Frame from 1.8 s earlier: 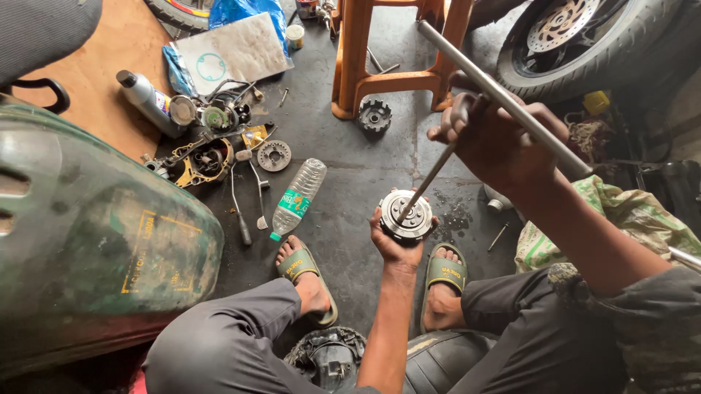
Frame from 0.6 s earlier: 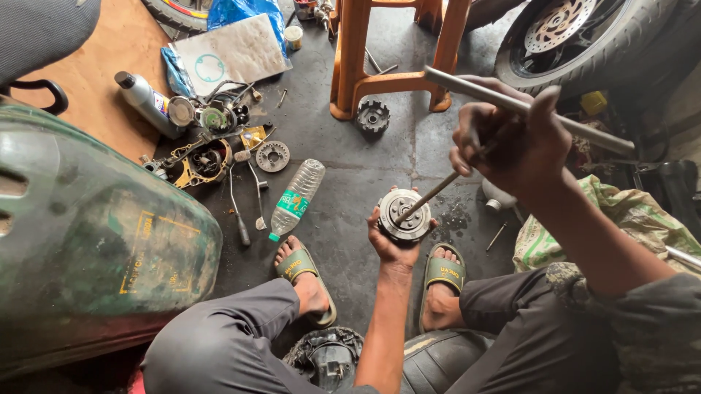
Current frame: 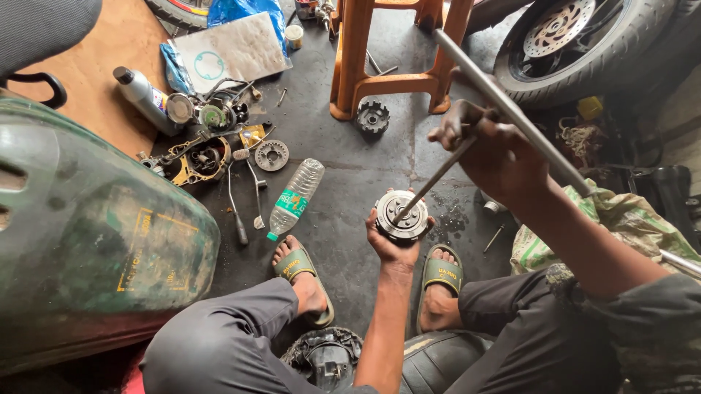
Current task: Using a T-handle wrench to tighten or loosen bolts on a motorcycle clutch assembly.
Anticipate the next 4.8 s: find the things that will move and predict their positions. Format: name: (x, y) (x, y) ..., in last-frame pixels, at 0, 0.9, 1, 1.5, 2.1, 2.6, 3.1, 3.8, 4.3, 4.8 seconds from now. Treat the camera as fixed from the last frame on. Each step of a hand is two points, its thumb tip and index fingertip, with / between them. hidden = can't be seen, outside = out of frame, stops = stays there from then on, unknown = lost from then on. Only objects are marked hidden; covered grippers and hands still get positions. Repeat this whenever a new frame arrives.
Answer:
round metal clutch assembly: (401, 214) (403, 216) (406, 218) (398, 209) (408, 211) (416, 215) (409, 216) stops
steel T-handle wrench: (460, 151) (471, 157) (473, 161) (512, 146) (484, 154) (482, 160) (472, 146) (460, 137) (472, 152) (451, 146)
left hand: (371, 211)/(390, 189) (374, 212)/(390, 191) (375, 215)/(391, 193) (367, 207)/(384, 182) (375, 208)/(395, 181) (383, 207)/(411, 183) (379, 208)/(401, 187) stops
right hand: (498, 127)/(480, 135) (524, 94)/(475, 102) (528, 97)/(483, 100) (645, 86)/(579, 129) (608, 91)/(530, 111) (616, 83)/(524, 114) (520, 87)/(492, 82) (561, 73)/(484, 80) (540, 77)/(483, 76) (553, 82)/(470, 90)

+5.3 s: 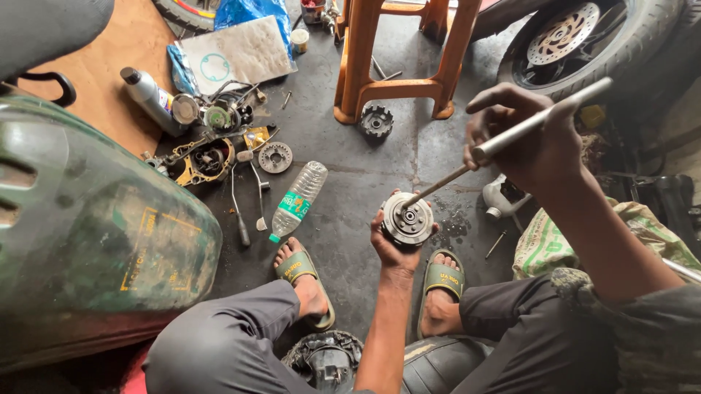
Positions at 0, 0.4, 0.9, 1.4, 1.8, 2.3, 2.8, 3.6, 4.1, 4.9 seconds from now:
steel T-handle wrench: (463, 170) (460, 155) (474, 158) (493, 144) (484, 162) (488, 172) (485, 170) (460, 139) (470, 144) (461, 131)
right hand: (578, 91)/(488, 113) (472, 121)/(475, 65) (574, 89)/(510, 145) (652, 113)/(535, 142) (585, 131)/(531, 155) (640, 103)/(570, 156) (628, 98)/(563, 156) (475, 121)/(475, 118) (480, 124)/(472, 122) (479, 109)/(456, 100)

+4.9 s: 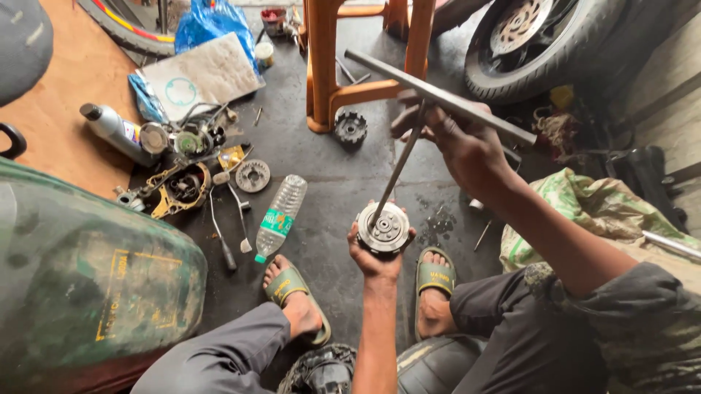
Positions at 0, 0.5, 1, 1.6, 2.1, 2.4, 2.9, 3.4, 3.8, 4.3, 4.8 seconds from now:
round metal clutch assembly: (383, 228) (397, 225) (396, 226) (385, 225) (397, 227) (389, 227) (383, 225) (383, 232) (376, 229) (367, 227) (368, 219)
steel T-handle wrench: (415, 135) (429, 145) (428, 167) (417, 147) (414, 172) (411, 178) (418, 174) (432, 173) (431, 162) (432, 160) (458, 163)
left hand: (352, 224)/(371, 201) (366, 221)/(387, 198) (364, 221)/(386, 196) (353, 224)/(373, 198) (365, 225)/(387, 200) (359, 225)/(379, 201) (353, 223)/(373, 198) (352, 237)/(364, 207) (347, 236)/(353, 207) (340, 232)/(345, 206) (336, 227)/(345, 200)
right hand: (427, 111)/(406, 104) (437, 116)/(424, 103) (486, 123)/(445, 133) (490, 98)/(428, 115) (440, 125)/(436, 148) (438, 143)/(387, 142) (474, 93)/(407, 109) (473, 98)/(421, 106) (475, 79)/(426, 100) (487, 80)/(434, 98) unknown

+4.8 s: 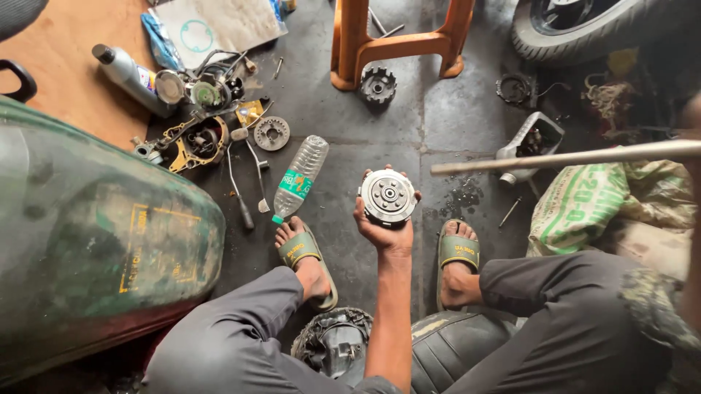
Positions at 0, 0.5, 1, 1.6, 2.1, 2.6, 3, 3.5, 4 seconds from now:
round metal clutch assembly: (388, 196) (396, 199) (399, 199) (398, 200) (404, 204) (401, 204) (402, 200) (401, 198) (395, 196)
steel T-handle wrench: (498, 143) (523, 149) (497, 162) (489, 167) (486, 174) (489, 177) (505, 159) (504, 148) (493, 125)
left hand: (354, 203)/(365, 174) (366, 197)/(384, 168) (367, 196)/(389, 168) (365, 196)/(390, 172) (371, 199)/(395, 175) (368, 200)/(391, 176) (369, 196)/(393, 169) (369, 197)/(388, 168) (363, 196)/(379, 168)

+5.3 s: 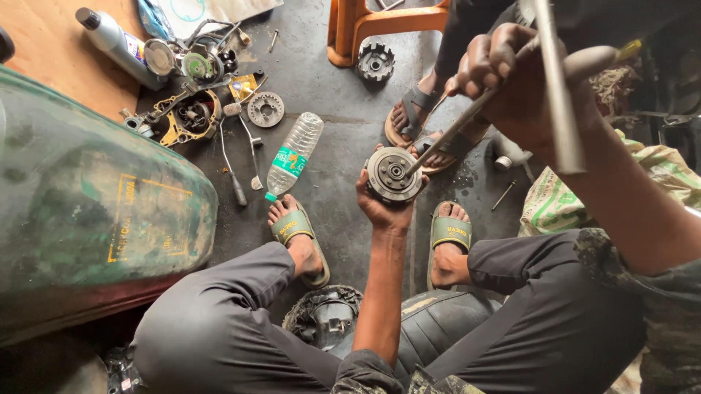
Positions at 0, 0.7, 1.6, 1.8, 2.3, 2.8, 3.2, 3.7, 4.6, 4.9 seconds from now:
steel T-handle wrench: (479, 104) (476, 126) (463, 105) (465, 115) (457, 127) (461, 128) (462, 131) (465, 135) (486, 122) (494, 108)
right hand: (632, 49)/(515, 85) (574, 34)/(489, 45) (605, 20)/(501, 56) (640, 29)/(510, 80) (509, 106)/(482, 99) (545, 41)/(483, 69) (511, 64)/(450, 70) (542, 55)/(456, 52) outside/(496, 28) outside/(506, 28)

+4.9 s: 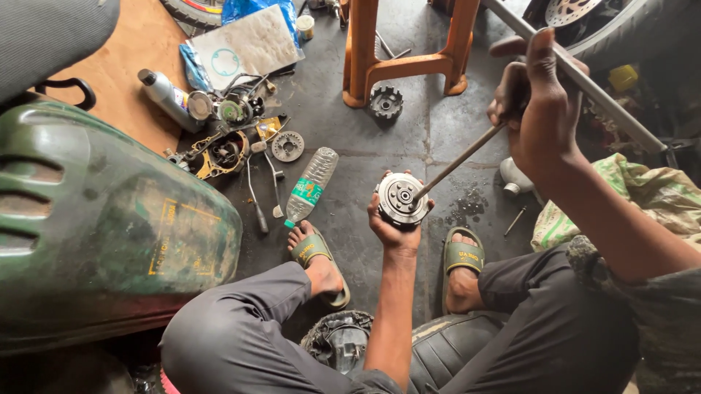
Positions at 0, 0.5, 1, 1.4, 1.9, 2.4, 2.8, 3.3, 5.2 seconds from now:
round metal clutch assembly: (402, 198) (406, 197) (410, 197) (408, 193) (403, 189) (404, 189) (400, 188) (402, 189) (336, 136)
steel T-handle wrench: (493, 131) (473, 132) (462, 150) (481, 137) (472, 149) (466, 135) (463, 123) (463, 116) (487, 132)
left hand: (372, 196)/(389, 171) (375, 194)/(394, 170) (379, 194)/(400, 169) (378, 191)/(393, 164) (373, 189)/(388, 163) (374, 188)/(391, 163) (369, 188)/(385, 163) (373, 189)/(389, 164) (322, 110)/(345, 110)
right hand: (550, 40)/(499, 64) (579, 60)/(490, 85) (601, 85)/(498, 123) (579, 76)/(531, 122) (590, 73)/(536, 132) (553, 74)/(505, 107) (493, 92)/(475, 87) (474, 94)/(473, 97) (509, 144)/(518, 99)

